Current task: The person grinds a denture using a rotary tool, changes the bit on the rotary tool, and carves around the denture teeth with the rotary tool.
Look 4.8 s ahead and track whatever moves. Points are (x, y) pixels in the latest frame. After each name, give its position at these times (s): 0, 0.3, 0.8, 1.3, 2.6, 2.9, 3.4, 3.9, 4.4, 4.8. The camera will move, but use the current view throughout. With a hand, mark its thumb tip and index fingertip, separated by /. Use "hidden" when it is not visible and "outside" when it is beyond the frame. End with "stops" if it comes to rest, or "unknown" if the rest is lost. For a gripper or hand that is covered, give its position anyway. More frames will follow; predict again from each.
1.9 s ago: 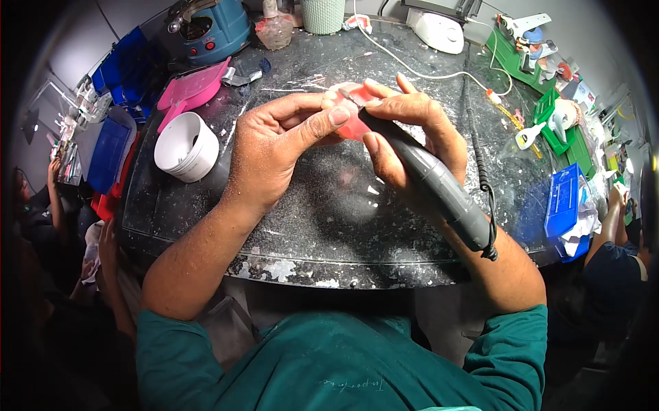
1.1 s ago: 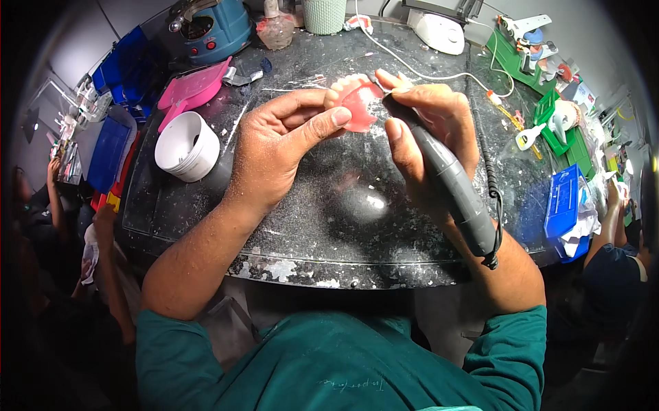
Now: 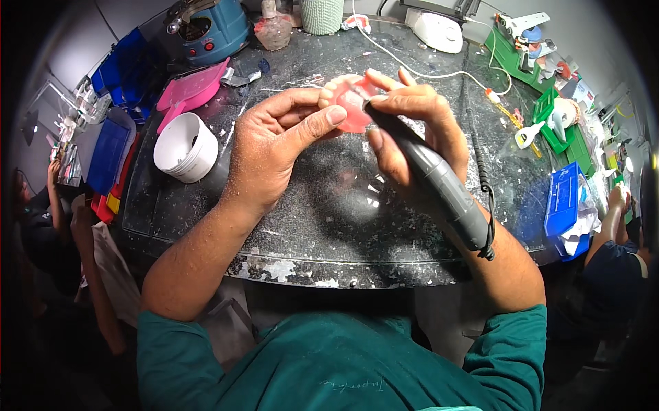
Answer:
pink denture: (349, 103) (349, 99) (348, 95) (344, 89) (352, 96) (352, 98) (352, 103) (350, 97) (345, 91) (340, 99)
dark gray rotary tool: (432, 177) (436, 176) (437, 176) (438, 178) (449, 176) (445, 176) (442, 174) (448, 174) (446, 179) (437, 160)
thick-headed grinding bit: (359, 92) (361, 86) (359, 96) (356, 100) (366, 90) (366, 90) (364, 89) (374, 82) (358, 101) (390, 58)
left hand: (332, 113)/(336, 97) (332, 115)/(334, 94) (335, 117)/(333, 92) (333, 115)/(330, 83) (334, 117)/(332, 90) (335, 119)/(332, 93) (336, 118)/(332, 93) (335, 118)/(330, 89) (329, 114)/(326, 85) (335, 115)/(334, 84)
right hand: (370, 134)/(384, 98) (372, 134)/(384, 102) (372, 135)/(383, 104) (370, 139)/(386, 108) (381, 135)/(390, 103) (381, 130)/(394, 101) (376, 132)/(388, 101) (383, 130)/(396, 97) (383, 138)/(388, 108) (380, 115)/(396, 76)

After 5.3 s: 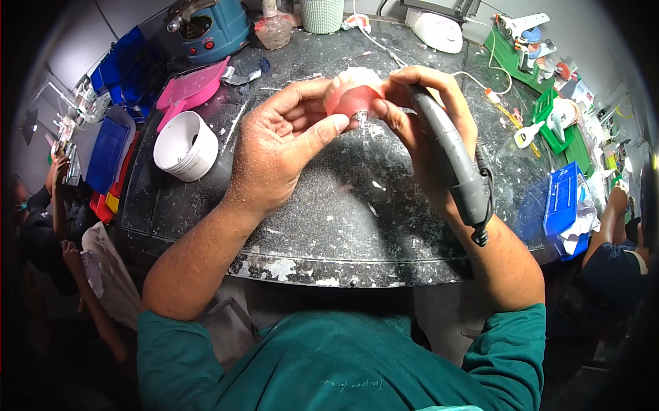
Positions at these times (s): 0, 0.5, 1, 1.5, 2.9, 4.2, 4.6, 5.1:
pink denture: (354, 92) (347, 96) (341, 112) (326, 108) stops
dark gray rotary tool: (450, 149) (462, 153) (439, 177) (424, 183) (412, 191) (417, 196) (418, 200) (415, 204)
thick-headed grinding bit: (395, 59) (396, 58) (356, 94) (347, 100) (332, 109) (338, 111) (335, 112) (335, 125)
left hand: (344, 121)/(342, 83) (334, 109)/(333, 80) (330, 107)/(332, 80) (330, 110)/(334, 81) (327, 108)/(329, 81) (328, 119)/(330, 80) (326, 121)/(331, 79) (326, 125)/(328, 82)
right hand: (378, 108)/(400, 71) (396, 99)/(407, 67) (372, 134)/(382, 96) (361, 143)/(367, 107) (348, 154)/(352, 120) (352, 156)/(362, 124) (354, 160)/(362, 129) (356, 169)/(364, 139)

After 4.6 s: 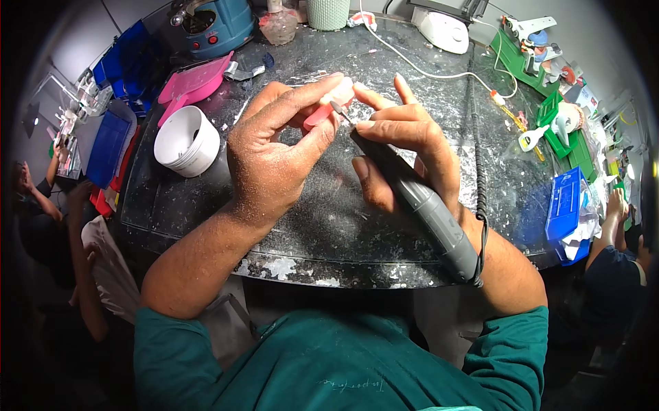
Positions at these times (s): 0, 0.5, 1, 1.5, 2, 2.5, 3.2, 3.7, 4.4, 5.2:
pink denture: (329, 104) (329, 106) (337, 109) (339, 111) (333, 115) (336, 114) (336, 115) (334, 114) (336, 111) (333, 117)
thick-headed grinding bit: (340, 110) (340, 123) (345, 123) (346, 125) (338, 129) (344, 125) (343, 128) (341, 127) (344, 126) (348, 123)
left hand: (330, 118)/(336, 75) (330, 123)/(333, 79) (328, 131)/(335, 81) stops
right hand: (358, 159)/(367, 128) (359, 169)/(369, 138) (362, 185)/(372, 144) (363, 188)/(370, 147) (360, 188)/(367, 146) (360, 189)/(370, 145) (360, 195)/(369, 146) (364, 193)/(371, 145) (364, 189)/(387, 139) (365, 188)/(387, 138)

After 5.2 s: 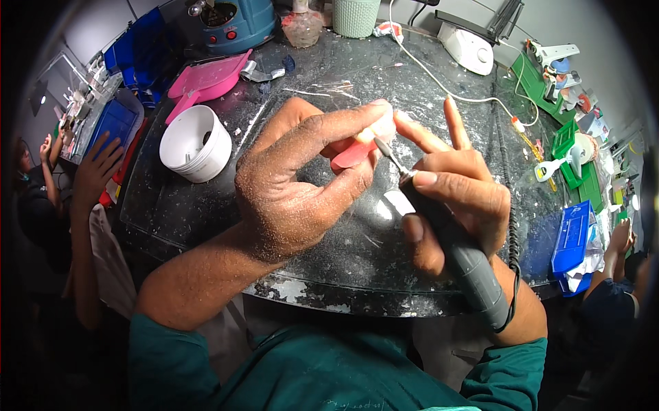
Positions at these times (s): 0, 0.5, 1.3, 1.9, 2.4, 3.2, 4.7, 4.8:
pink denture: (366, 140) (365, 140) (363, 142) (390, 129) (391, 146) (388, 117) (337, 144) (353, 144)
dark gray rotary tool: (458, 252) (453, 255) (449, 255) (490, 212) (499, 209) (526, 216) (464, 131) (453, 116)
thick-headed grinding bit: (387, 152) (380, 157) (374, 158) (451, 83) (463, 81) (466, 94) (409, 185) (439, 223)
left hand: (362, 153)/(375, 108) (360, 155)/(371, 108) (363, 155)/(374, 106) (392, 190)/(388, 78) (366, 175)/(366, 127) (373, 171)/(378, 124) (361, 158)/(355, 125) (375, 153)/(371, 88)
right hand: (396, 223)/(430, 175) (392, 225)/(418, 181) (386, 228)/(419, 177) (416, 159)/(471, 115) (422, 157)/(479, 112) (489, 163)/(492, 102) (434, 115)/(429, 147) (423, 130)/(421, 174)

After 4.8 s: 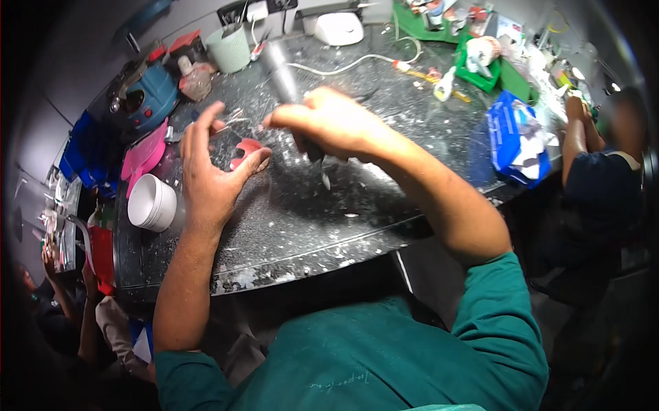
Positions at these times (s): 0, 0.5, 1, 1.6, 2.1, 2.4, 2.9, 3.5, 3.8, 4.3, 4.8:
dark gray rotary tool: (291, 98) (329, 141) (312, 150) (319, 146) (333, 150) (336, 149) (341, 152) (349, 157) (343, 156) (336, 157) (337, 154)
thick-headed grinding bit: (325, 179) (374, 80) (328, 70) (344, 42) hidden hidden hidden hidden hidden hidden hidden
left hand: (261, 154)/(231, 113) (350, 164)/(333, 161) (344, 175)/(330, 182) (336, 158)/(329, 180) (342, 162)/(334, 170) (344, 161)/(339, 168) (345, 165)/(337, 167) (350, 173)/(339, 172) (348, 169)/(337, 171) stops
right hand: (268, 121)/(296, 151) (356, 133)/(326, 125) (310, 141)/(293, 148) (345, 31)/(326, 41) (271, 102)/(273, 95) (273, 124)/(274, 114) (268, 109)/(269, 107) (269, 122)/(271, 121) (273, 116)/(273, 109) (269, 108)/(261, 107) (283, 115)/(280, 108)

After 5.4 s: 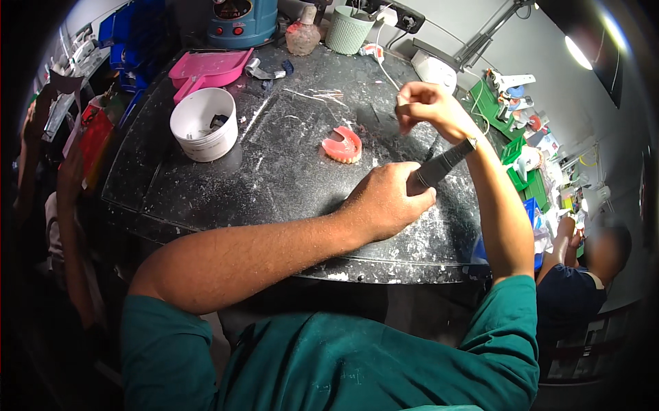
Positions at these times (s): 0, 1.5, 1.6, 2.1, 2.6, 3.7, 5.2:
dark gray rotary tool: (426, 176) (433, 182) (432, 180) (440, 241) (419, 229) (422, 177) (432, 160)
thin carving bit: hidden hidden hidden (467, 125) (460, 142) (471, 147) hidden
left hand: (433, 194)/(416, 190) (437, 192)/(426, 184) (438, 190)/(427, 184) (429, 249)/(427, 232) (421, 244)/(412, 229) (432, 184)/(412, 198) (439, 172)/(417, 167)
right hand: (404, 109)/(403, 108) (328, 91)/(328, 83) (333, 84)/(335, 76) (476, 121)/(472, 112) (470, 145)/(454, 130) (485, 141)/(477, 131) (482, 135)/(473, 127)

